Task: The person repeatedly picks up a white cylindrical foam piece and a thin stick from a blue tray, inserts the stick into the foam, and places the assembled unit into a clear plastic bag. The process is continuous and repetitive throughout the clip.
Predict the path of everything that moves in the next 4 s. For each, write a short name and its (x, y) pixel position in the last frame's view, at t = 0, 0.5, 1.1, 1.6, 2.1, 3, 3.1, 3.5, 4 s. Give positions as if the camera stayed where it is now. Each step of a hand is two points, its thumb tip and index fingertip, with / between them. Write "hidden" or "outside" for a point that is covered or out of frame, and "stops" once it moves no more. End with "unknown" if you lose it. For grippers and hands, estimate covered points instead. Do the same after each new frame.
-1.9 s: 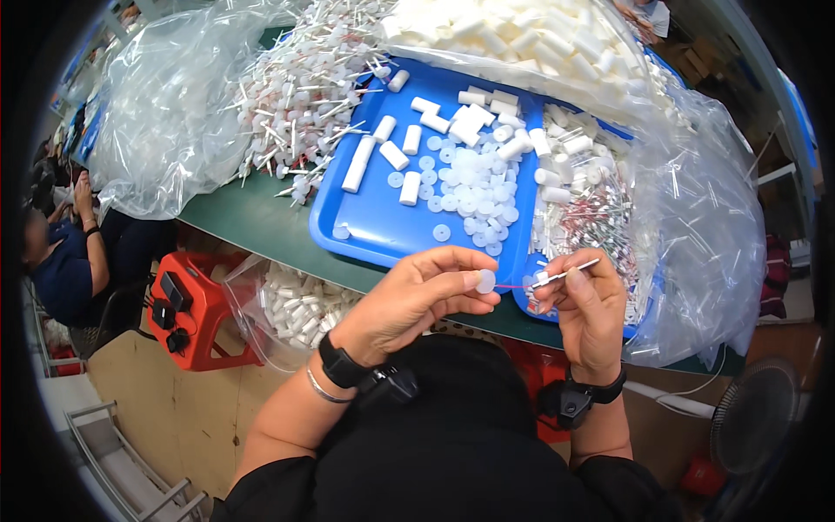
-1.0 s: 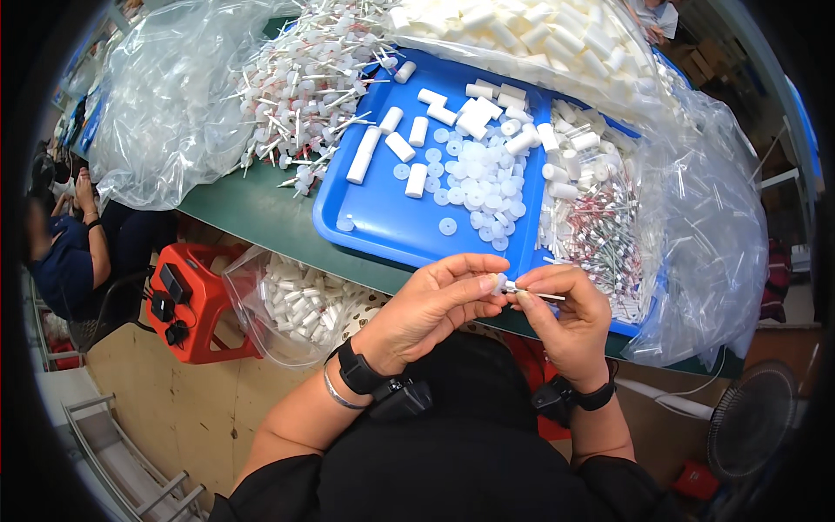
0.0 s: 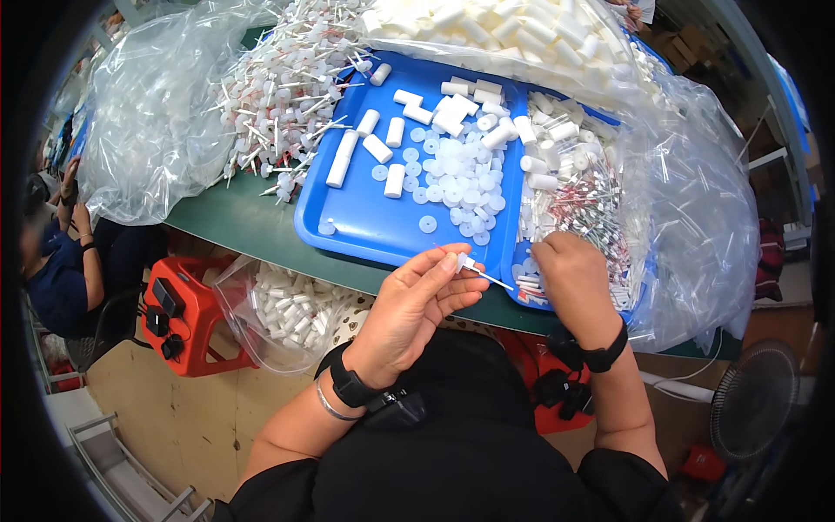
translucent plastic disc: (462, 260) (458, 254) (480, 262) (466, 257) (444, 249) (468, 279) (466, 277) (481, 285) hidden
thin white stick with red wire: (488, 277) (486, 267) (499, 269) (477, 262) (473, 263) (486, 306) (485, 304) (500, 313) (500, 322)
white foam cylinder: (543, 181) (543, 181) (543, 181) (543, 181) (527, 216) (493, 282) (497, 281) (496, 298) (500, 319)
left hand: (448, 254)/(468, 249) (447, 251)/(466, 239) (469, 263)/(482, 244) (457, 261)/(468, 240) (437, 244)/(457, 235) (463, 280)/(479, 271) (459, 276)/(476, 268) (469, 286)/(486, 279) (493, 315)/(497, 279)
right hand: (547, 258)/(546, 255) (533, 275)/(537, 267) (513, 276)/(514, 268) (489, 275)/(478, 245) (542, 183)/(545, 175) (503, 274)/(495, 273) (506, 275)/(499, 280) (506, 303)/(496, 291) (517, 318)/(515, 307)

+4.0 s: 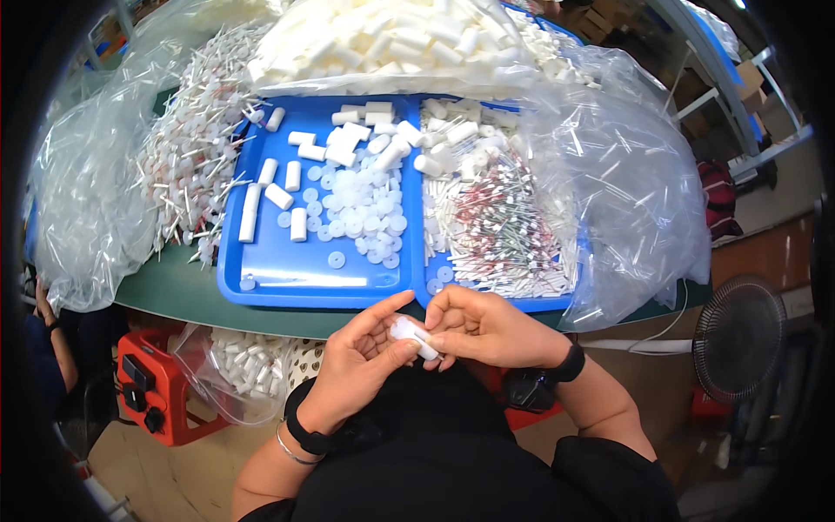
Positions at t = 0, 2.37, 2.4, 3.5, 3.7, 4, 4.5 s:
white foam cylinder: (416, 339) (387, 320) (387, 319) (370, 318) (370, 311) (366, 315) (357, 305)
left hand: (411, 336)/(410, 299) (355, 289)/(401, 271) (355, 290)/(401, 270) (350, 296)/(389, 269) (340, 288)/(381, 266) (341, 290)/(388, 267) (323, 291)/(367, 257)
right hand: (436, 334)/(434, 323) (389, 330)/(383, 304) (391, 330)/(384, 304) (372, 328)/(374, 304) (364, 327)/(367, 295) (376, 323)/(370, 302) (358, 314)/(359, 297)

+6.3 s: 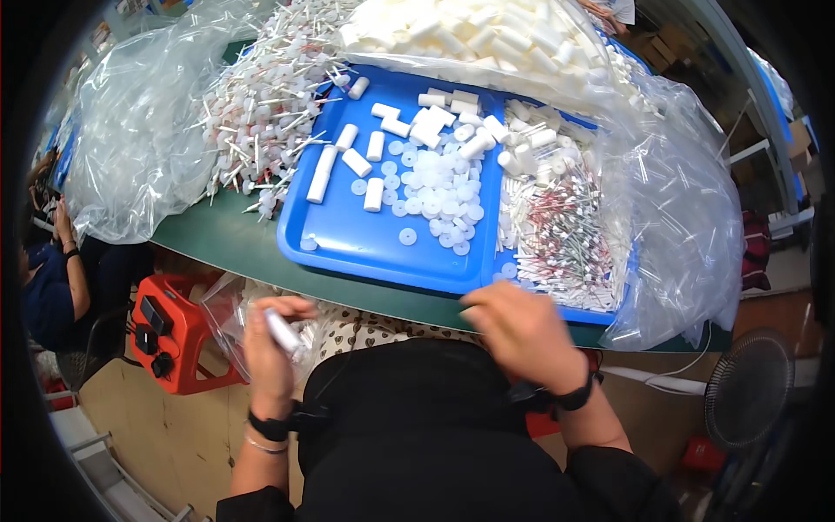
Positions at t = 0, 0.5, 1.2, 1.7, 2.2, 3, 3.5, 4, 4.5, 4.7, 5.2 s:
translucent plastic disc: (407, 236) (407, 236) (465, 298) (461, 296) (461, 297) (459, 300) (459, 304) (465, 303) (468, 297) (468, 298) (453, 287)
thin white stick with red wire: hidden hidden (529, 280) (515, 309) (517, 311) (514, 348) (516, 338) (483, 312) (478, 303) (477, 303) (475, 315)
left hand: (256, 311)/(288, 300) (401, 259)/(400, 234) (447, 292)/(472, 281) (445, 289)/(466, 280) (447, 294)/(468, 283) (443, 291)/(467, 284) (443, 296)/(468, 289) (450, 298)/(469, 287) (456, 301)/(477, 299) (457, 298)/(474, 300) (443, 282)/(456, 285)
right hand: (473, 315)/(476, 305) (572, 289)/(576, 284) (512, 291)/(508, 283) (491, 310)/(498, 297) (494, 318)/(491, 305) (491, 329)/(492, 322) (493, 329)/(497, 319) (491, 319)/(491, 309) (485, 313)/(485, 310) (482, 314)/(480, 305) (531, 270)/(529, 266)

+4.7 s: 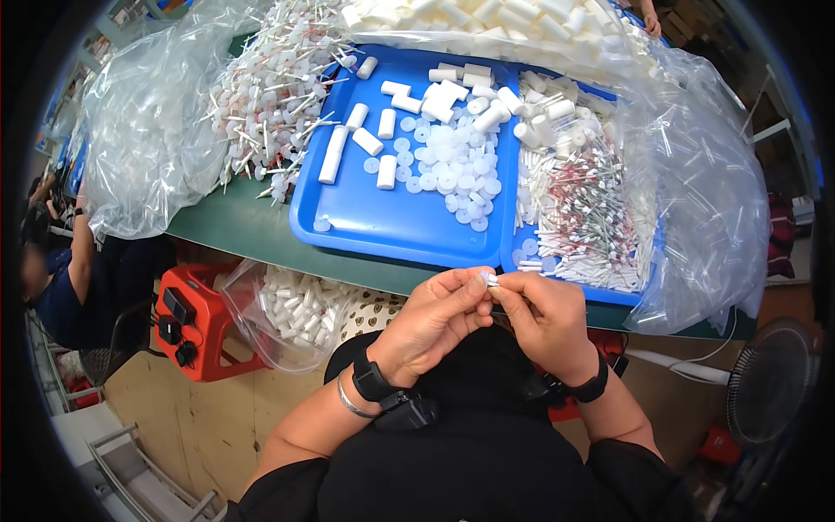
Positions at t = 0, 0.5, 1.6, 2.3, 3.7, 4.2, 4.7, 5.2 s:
translucent plastic disc: (485, 275) (469, 264) (449, 236) (455, 253) (449, 230) (460, 248) (471, 266) hidden
thin white stick with red wire: (494, 281) (492, 293) (479, 250) (465, 258) (476, 252) (494, 304) (492, 298) (501, 308)
white foam cylinder: hidden hidden hidden hidden hidden (508, 273) (491, 281) (495, 303)
left hand: (474, 275)/(492, 277) (457, 258)/(472, 262) (438, 236)/(454, 227) (447, 251)/(464, 245) (432, 229)/(461, 218) (473, 272)/(493, 256) (461, 265)/(481, 267) (489, 312)/(495, 267)
right hand: (499, 292)/(497, 282) (552, 246)/(550, 241) (509, 263)/(511, 254) (471, 271)/(472, 267) (542, 151)/(534, 133) (515, 261)/(493, 264) (500, 292)/(490, 268) (511, 304)/(507, 297)

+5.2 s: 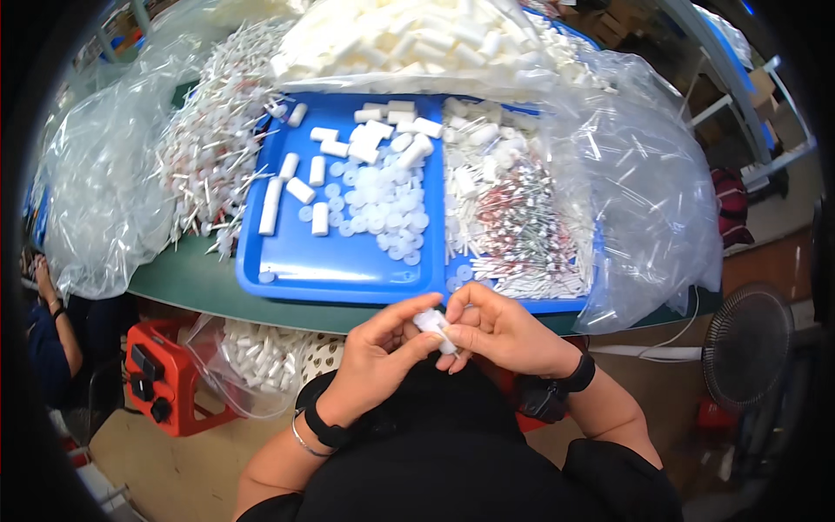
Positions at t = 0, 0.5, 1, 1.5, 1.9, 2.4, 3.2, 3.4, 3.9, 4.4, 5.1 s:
thin white stick with red wire: (442, 334) (441, 345) (441, 321) (437, 308) (428, 293) hidden hidden hidden hidden hidden hidden
white foam cylinder: (436, 330) (423, 332) (421, 315) (416, 306) (404, 296) (419, 328) (404, 303) (408, 297) (404, 304) (375, 327) hidden
clear plastic tube: hidden hidden hidden (465, 304) (441, 294) hidden hidden hidden hidden hidden hidden
left hand: (432, 340)/(432, 297) (412, 305)/(429, 311) (410, 295)/(428, 305) (401, 283)/(416, 291) (397, 289)/(406, 282) (443, 333)/(452, 289) (383, 284)/(420, 259) (368, 275)/(416, 255) (363, 270)/(412, 252) (352, 295)/(398, 302) (373, 279)/(372, 260)
right hand: (450, 330)/(446, 323) (595, 225)/(587, 213) (590, 230)/(596, 221) (476, 317)/(461, 285) (439, 317)/(440, 289) (432, 338)/(427, 319) (401, 314)/(401, 294) (399, 306)/(402, 281) (413, 298)/(400, 309) (368, 343)/(374, 314) (526, 271)/(521, 266)

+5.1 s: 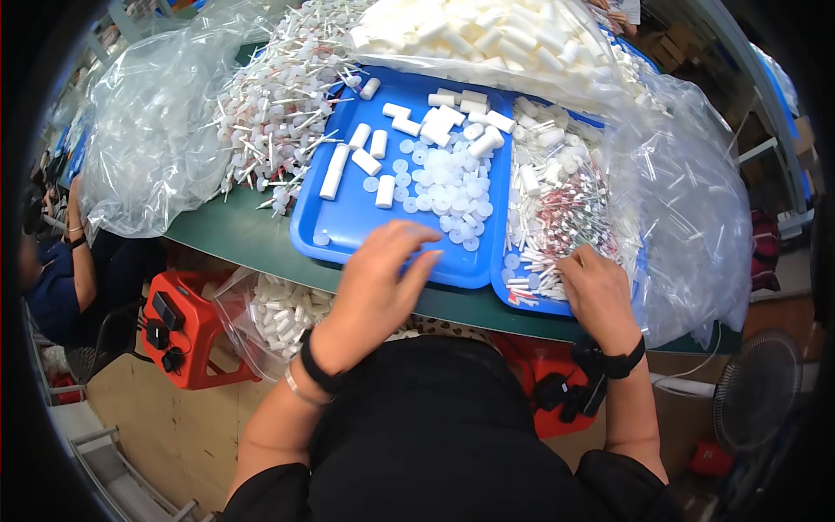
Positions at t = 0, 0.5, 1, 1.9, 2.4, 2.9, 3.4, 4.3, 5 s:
translucent plastic disc: hidden hidden (473, 262) (484, 271) (497, 280) (467, 262) (465, 260) (457, 246) (455, 246)
thin white stick with red wire: hidden hidden hidden (522, 279) (504, 284) (490, 280) (489, 275) (488, 259) (479, 261)
left hand: (430, 257)/(433, 239) (458, 237)/(460, 224) (470, 262)/(476, 250) (472, 262)/(487, 256) (487, 280)/(506, 274) (450, 256)/(471, 251) (451, 255)/(469, 251) (443, 244)/(458, 234) (443, 243)/(460, 233)
right hand: (572, 275)/(569, 269) (568, 257)/(569, 241) (549, 282)/(553, 277) (541, 287)/(540, 281) (507, 291)/(507, 293) (525, 244)/(526, 238) (532, 263)/(533, 265) (522, 276)/(523, 267) (533, 176)/(542, 177)

